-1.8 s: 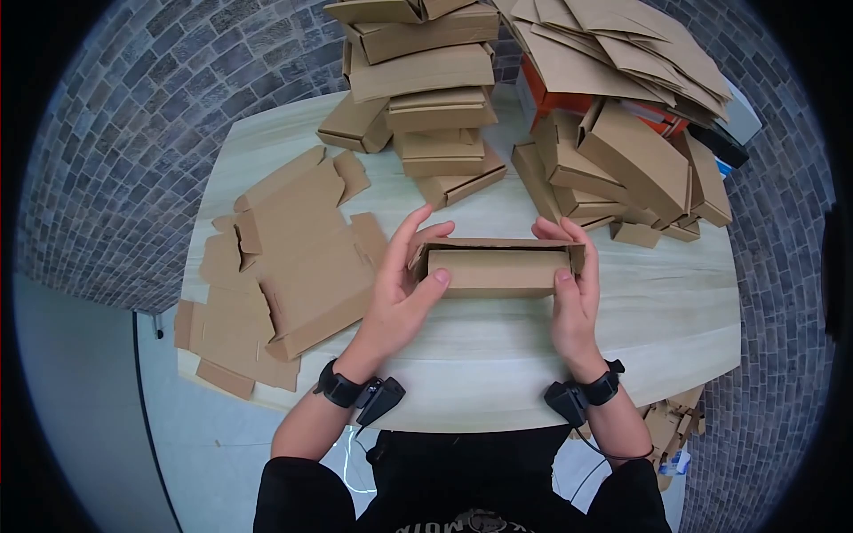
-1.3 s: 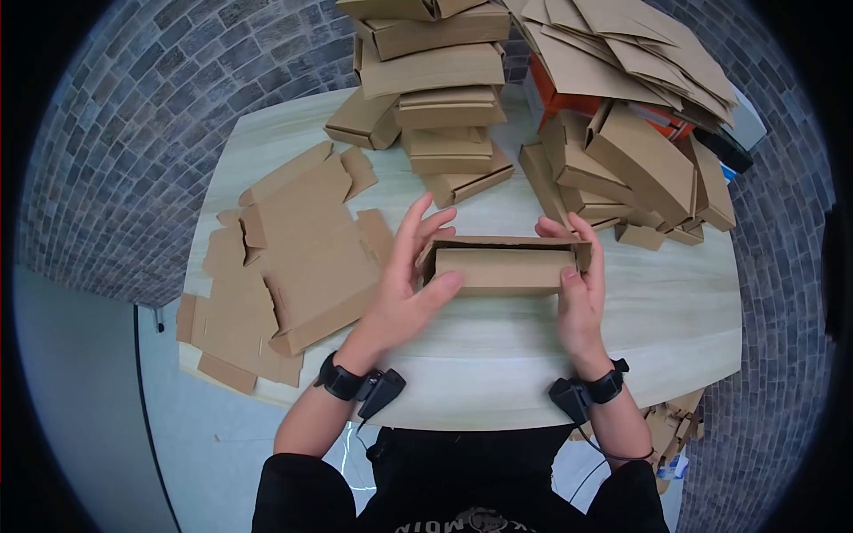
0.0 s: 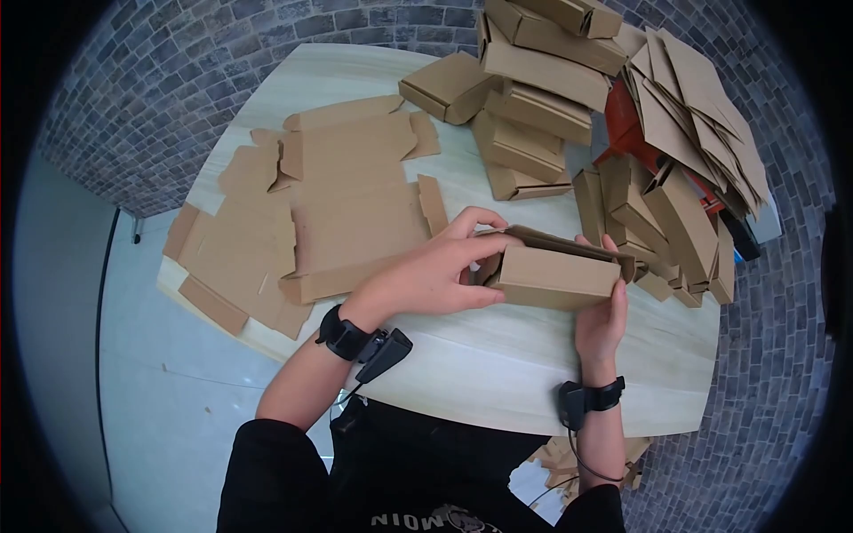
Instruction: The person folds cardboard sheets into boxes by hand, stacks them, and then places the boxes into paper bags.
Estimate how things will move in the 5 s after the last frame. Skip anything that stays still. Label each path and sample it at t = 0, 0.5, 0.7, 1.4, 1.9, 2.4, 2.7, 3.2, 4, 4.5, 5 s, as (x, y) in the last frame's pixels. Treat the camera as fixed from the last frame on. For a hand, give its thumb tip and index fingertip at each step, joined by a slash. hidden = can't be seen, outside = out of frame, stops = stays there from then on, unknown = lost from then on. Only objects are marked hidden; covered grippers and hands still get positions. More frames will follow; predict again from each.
left hand: (496, 300)/(513, 253) (493, 298)/(482, 254) (488, 293)/(477, 267) (511, 287)/(503, 244) (512, 291)/(508, 229) (496, 250)/(474, 233) (489, 254)/(485, 225) (529, 279)/(522, 213) (512, 255)/(517, 199) (518, 250)/(514, 193) (507, 266)/(517, 205)
right hand: (625, 279)/(602, 238) (606, 286)/(603, 249) (609, 286)/(605, 248) (602, 288)/(606, 256) (601, 289)/(600, 261) (605, 287)/(605, 259) (606, 288)/(602, 260) (609, 285)/(618, 251) (611, 288)/(610, 250) (617, 287)/(626, 238) (606, 288)/(618, 241)

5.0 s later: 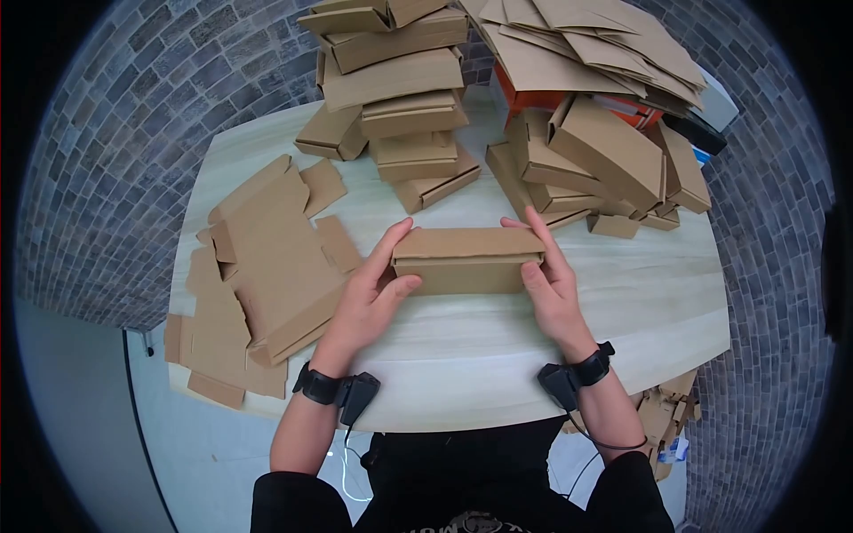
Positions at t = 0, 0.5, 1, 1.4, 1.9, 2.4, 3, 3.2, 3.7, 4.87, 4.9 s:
narrow brown cardboard box: (468, 260) (468, 256) (467, 253) (465, 255) (460, 259) (458, 259) (452, 259) (440, 257) (475, 264) (622, 139) (622, 139)
left hand: (418, 279)/(406, 219) (400, 273)/(397, 226) (381, 254)/(383, 238) (370, 252)/(373, 239) (374, 257)/(370, 244) (382, 257)/(378, 228) (404, 279)/(404, 251) (405, 284)/(402, 250) (470, 317)/(494, 274) unknown
right hand: (524, 263)/(529, 207) (517, 268)/(523, 234) (507, 287)/(525, 211) (503, 289)/(523, 215) (504, 292)/(520, 220) (504, 292)/(503, 240) (504, 290)/(501, 245) (502, 296)/(500, 245) (627, 325)/(673, 256) (731, 186)/(722, 193) (732, 188)/(725, 195)

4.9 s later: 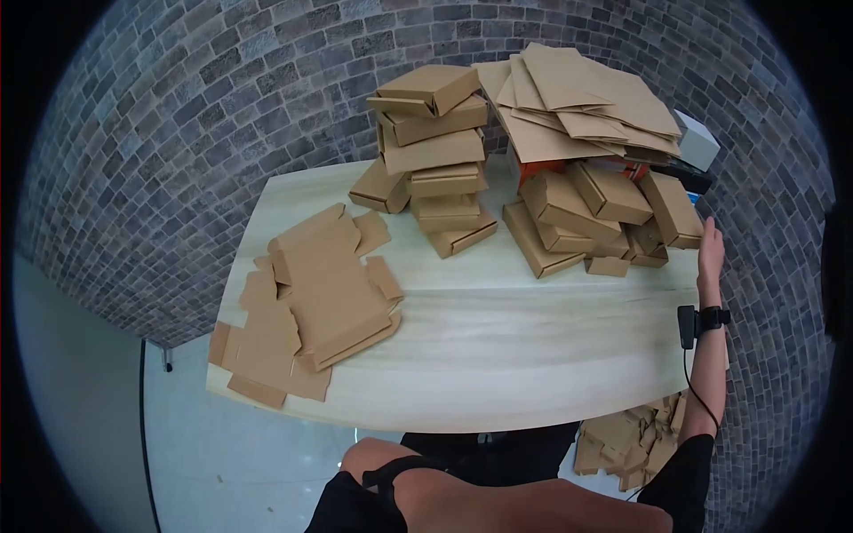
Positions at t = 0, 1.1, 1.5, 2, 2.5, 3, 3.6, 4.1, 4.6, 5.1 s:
small cardboard sheet folded into a box: (329, 282) (329, 282) (321, 288) (345, 322) (447, 337) (451, 358) (470, 408) (477, 409) (474, 404) (477, 377)
right hand: (709, 218)/(707, 226) (447, 293)/(441, 295) (382, 283)/(391, 267) (421, 321)/(409, 307) (498, 371)/(501, 336) (510, 391)/(495, 344) (520, 395)/(504, 355) (521, 380)/(524, 356) (531, 380)/(510, 347) (527, 465)/(529, 334)

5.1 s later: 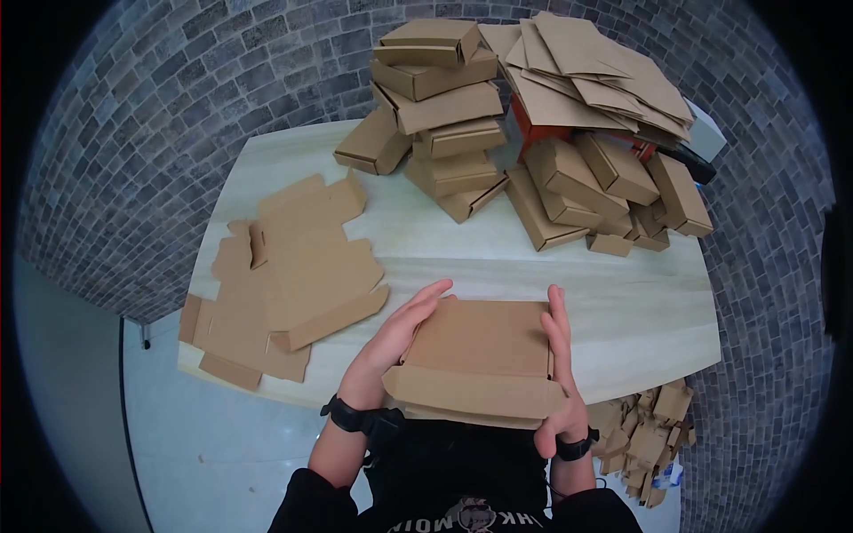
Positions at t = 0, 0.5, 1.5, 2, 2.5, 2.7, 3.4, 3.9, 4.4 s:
small cardboard sheet folded into a box: (480, 360) (512, 325) (518, 315) (510, 314) (567, 318) (617, 309) (624, 293) stops
wide cardboard sheet folded into a box: (313, 260) (313, 260) (313, 260) (313, 260) (313, 260) (313, 260) (315, 258) (438, 344) (473, 326)
left hand: (432, 299)/(450, 282) (417, 282)/(445, 263) (471, 312)/(468, 268) (475, 326)/(476, 296) (522, 345)/(552, 314) (533, 369)/(555, 337) (247, 240)/(242, 235) (375, 302)/(352, 308) (443, 270)/(441, 236)
right hand: (539, 462)/(542, 313) (553, 325)/(557, 301) (583, 326)/(578, 289) (578, 328)/(560, 316) (621, 329)/(619, 306) (649, 327)/(658, 309) (606, 317)/(600, 309) (500, 286)/(491, 250) (535, 254)/(536, 232)

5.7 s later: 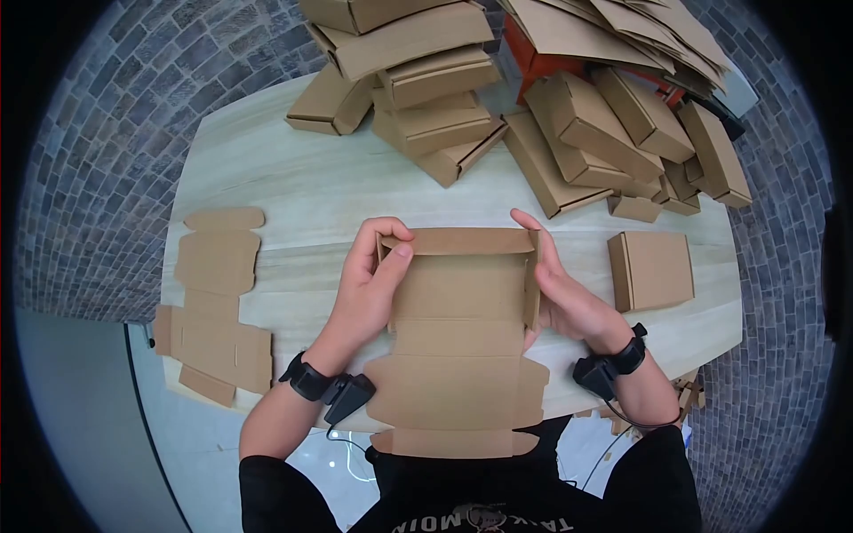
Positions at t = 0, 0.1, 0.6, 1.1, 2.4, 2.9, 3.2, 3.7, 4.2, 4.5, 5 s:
wide cardboard sheet folded into a box: (458, 333) (460, 334) (493, 315) (508, 330) (484, 252) (466, 240) (460, 245) (468, 278) (462, 292) (471, 280) (485, 279)
left hand: (405, 247)/(407, 238) (404, 248)/(406, 234) (414, 272)/(405, 206) (441, 365)/(401, 207) (435, 308)/(416, 220) unknown
right hand: (544, 257)/(511, 218) (542, 262)/(512, 218) (556, 231)/(528, 208) (554, 229)/(523, 213) (554, 254)/(527, 233) (585, 224)/(544, 193) (554, 244)/(540, 199) (567, 230)/(538, 204) (555, 239)/(526, 217) (564, 229)/(536, 211) (555, 250)/(542, 224)

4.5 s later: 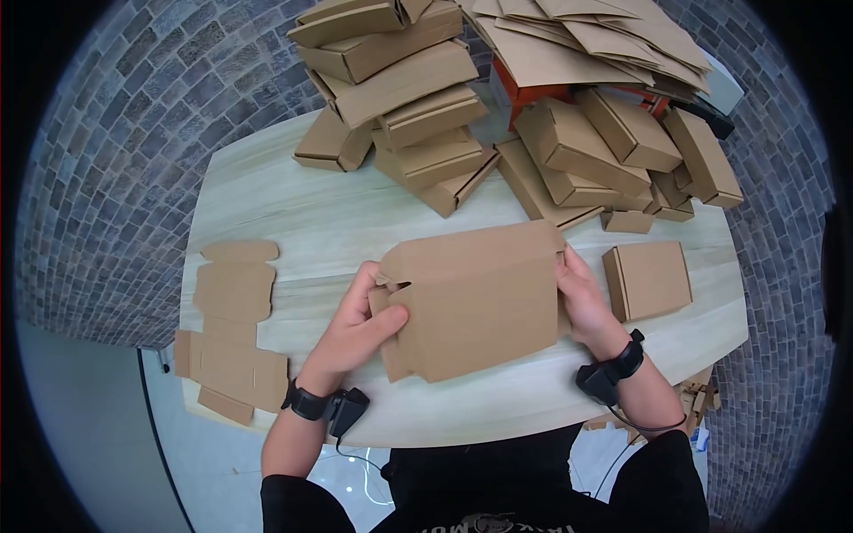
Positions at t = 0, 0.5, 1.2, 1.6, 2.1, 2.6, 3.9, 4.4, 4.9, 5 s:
wide cardboard sheet folded into a box: (473, 302) (483, 301) (478, 313) (470, 292) (459, 282) (476, 300) (480, 303) (477, 298) stops
left hand: (403, 312)/(401, 265) (450, 318)/(413, 249) (444, 316)/(434, 282) (429, 312)/(409, 264) (423, 295)/(354, 235) (436, 319)/(401, 251) (436, 340)/(410, 299) (406, 317)/(410, 288) (410, 304)/(402, 273) (407, 304)/(401, 273)
right hand: (553, 250)/(528, 235) (547, 270)/(535, 246) (531, 289)/(518, 272) (521, 291)/(540, 229) (523, 285)/(541, 218) (538, 285)/(542, 234) (539, 322)/(554, 291) (529, 319)/(548, 282) (548, 289)/(536, 268) (547, 291)/(533, 265)

